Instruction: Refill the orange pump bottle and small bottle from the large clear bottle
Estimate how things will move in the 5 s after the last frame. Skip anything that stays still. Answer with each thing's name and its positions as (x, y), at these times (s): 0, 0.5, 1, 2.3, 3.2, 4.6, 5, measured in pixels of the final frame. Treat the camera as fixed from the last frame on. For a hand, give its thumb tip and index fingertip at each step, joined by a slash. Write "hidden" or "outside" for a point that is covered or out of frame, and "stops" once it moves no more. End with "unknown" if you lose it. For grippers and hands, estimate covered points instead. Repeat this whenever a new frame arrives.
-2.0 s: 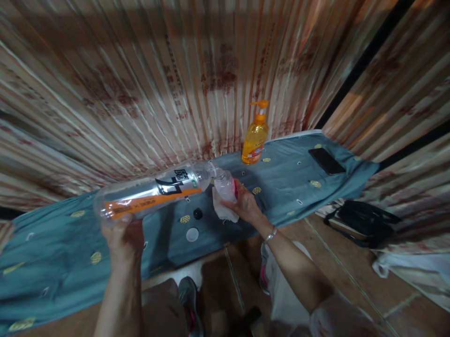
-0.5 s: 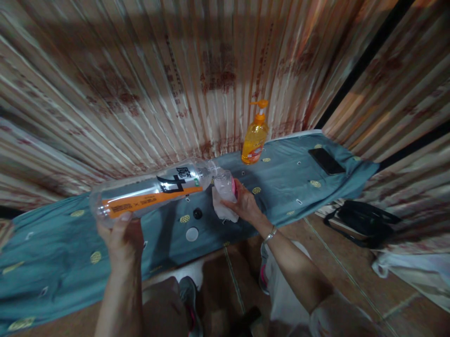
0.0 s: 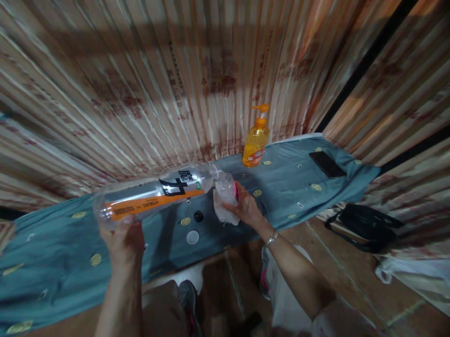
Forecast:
left hand: (140, 210)/(119, 188) (138, 212)/(122, 193) (139, 211)/(121, 196) (138, 212)/(112, 188) (141, 211)/(107, 182) (139, 212)/(112, 189) (139, 213)/(119, 199)

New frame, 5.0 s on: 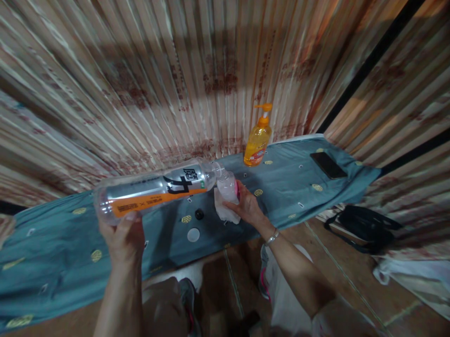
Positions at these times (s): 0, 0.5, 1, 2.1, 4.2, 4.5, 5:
left hand: (142, 208)/(122, 194) (141, 208)/(122, 188) (140, 209)/(125, 197) (138, 209)/(117, 195) (136, 208)/(124, 190) (137, 209)/(114, 183) (138, 209)/(116, 181)

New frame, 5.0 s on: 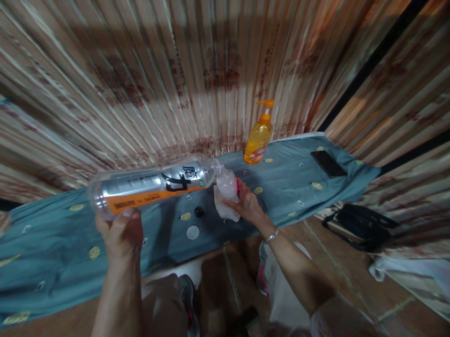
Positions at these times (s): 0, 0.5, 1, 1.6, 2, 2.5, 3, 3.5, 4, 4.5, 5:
left hand: (136, 206)/(113, 177) (137, 206)/(114, 180) (136, 207)/(111, 179) (135, 206)/(117, 188) (137, 206)/(118, 188) (139, 205)/(114, 181) (139, 206)/(118, 184) (137, 207)/(117, 188) (136, 207)/(120, 188) stops

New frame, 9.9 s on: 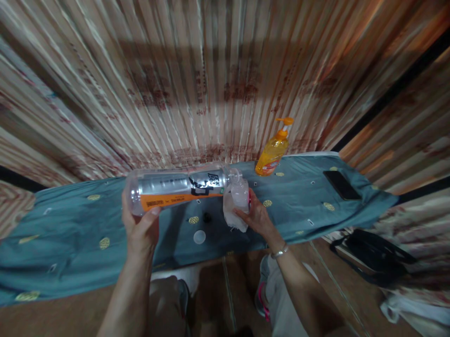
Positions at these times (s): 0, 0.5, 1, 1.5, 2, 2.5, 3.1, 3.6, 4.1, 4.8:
left hand: (162, 205)/(141, 181) (162, 205)/(140, 180) (163, 206)/(136, 181) (163, 206)/(144, 182) (163, 206)/(140, 177) (164, 208)/(140, 179) (165, 207)/(148, 188) (165, 208)/(148, 188) (164, 207)/(145, 183) (165, 207)/(148, 189)

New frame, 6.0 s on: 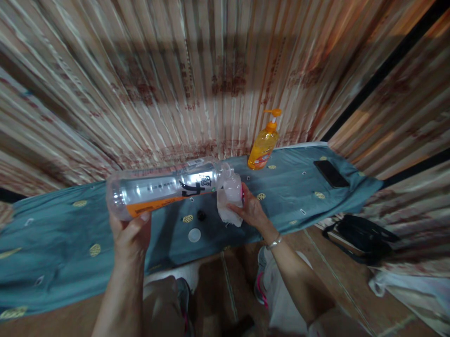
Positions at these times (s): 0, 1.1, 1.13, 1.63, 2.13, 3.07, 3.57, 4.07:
left hand: (152, 211)/(130, 187) (151, 210)/(125, 183) (150, 210)/(125, 184) (151, 209)/(120, 180) (151, 208)/(127, 183) (149, 206)/(126, 185) (150, 204)/(126, 182) (149, 203)/(130, 184)

